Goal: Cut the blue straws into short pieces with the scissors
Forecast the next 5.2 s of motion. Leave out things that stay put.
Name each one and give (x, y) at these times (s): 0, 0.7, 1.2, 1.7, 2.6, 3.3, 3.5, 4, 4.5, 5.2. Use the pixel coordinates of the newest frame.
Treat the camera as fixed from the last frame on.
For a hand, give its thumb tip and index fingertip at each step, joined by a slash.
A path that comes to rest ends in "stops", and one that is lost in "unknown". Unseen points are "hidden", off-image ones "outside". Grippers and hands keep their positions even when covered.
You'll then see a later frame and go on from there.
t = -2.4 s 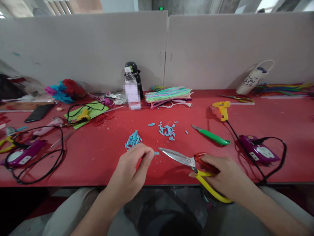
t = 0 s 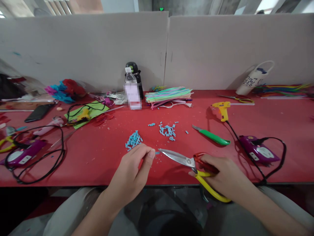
right hand: (193, 173)/(200, 169) (194, 173)/(200, 170) (193, 173)/(201, 170) (194, 174)/(203, 174) (203, 174)/(207, 174) (203, 175)/(210, 176) (202, 173)/(208, 175) (204, 176)/(210, 178) (202, 174)/(210, 176) (197, 173)/(207, 175)

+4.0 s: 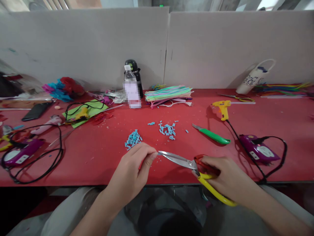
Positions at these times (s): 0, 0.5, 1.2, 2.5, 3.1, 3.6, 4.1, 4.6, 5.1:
left hand: (152, 155)/(154, 160) (152, 155)/(154, 159) (152, 154)/(152, 162) (153, 153)/(151, 164) (153, 154)/(150, 165) (152, 152)/(147, 165) stops
right hand: (204, 176)/(210, 177) (202, 174)/(210, 175) (197, 172)/(207, 174) (201, 173)/(206, 173) (197, 171)/(206, 172) (200, 172)/(206, 174) (201, 174)/(205, 175) (203, 174)/(206, 175) (199, 173)/(206, 173)

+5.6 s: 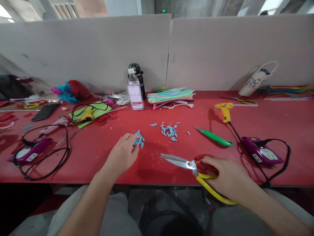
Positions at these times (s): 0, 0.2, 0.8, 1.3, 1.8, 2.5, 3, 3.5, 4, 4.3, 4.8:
scissors with yellow and red handles: (193, 166) (194, 163) (200, 160) stops
short blue straw piece: hidden hidden hidden hidden (159, 139) (160, 143) (163, 144) (165, 147) stops
left hand: (140, 142)/(141, 140) (152, 135)/(155, 134) (164, 135)/(165, 135) (161, 132)/(161, 133) (158, 138)/(157, 141) (159, 143)/(160, 144) (160, 145)/(160, 149) stops
right hand: (205, 173)/(205, 172) (205, 171)/(205, 170) (210, 168)/(209, 166) (211, 168)/(210, 167) (209, 166)/(210, 164) (209, 167)/(208, 163) (206, 167)/(208, 162) (205, 168)/(208, 164) (205, 170)/(210, 168) (206, 171)/(211, 171) (201, 170)/(212, 172)

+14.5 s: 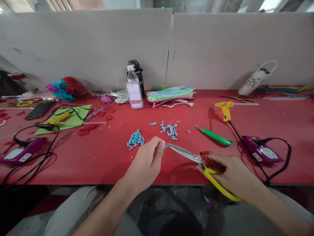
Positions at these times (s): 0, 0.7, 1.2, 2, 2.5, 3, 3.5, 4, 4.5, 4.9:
right hand: (202, 169)/(209, 171) (201, 169)/(212, 172) (202, 170)/(215, 173) (204, 171)/(214, 173) (201, 168)/(214, 173) (202, 170)/(212, 173) (203, 170)/(212, 174) (204, 170)/(212, 172) (205, 172)/(209, 174) (201, 168)/(212, 172)

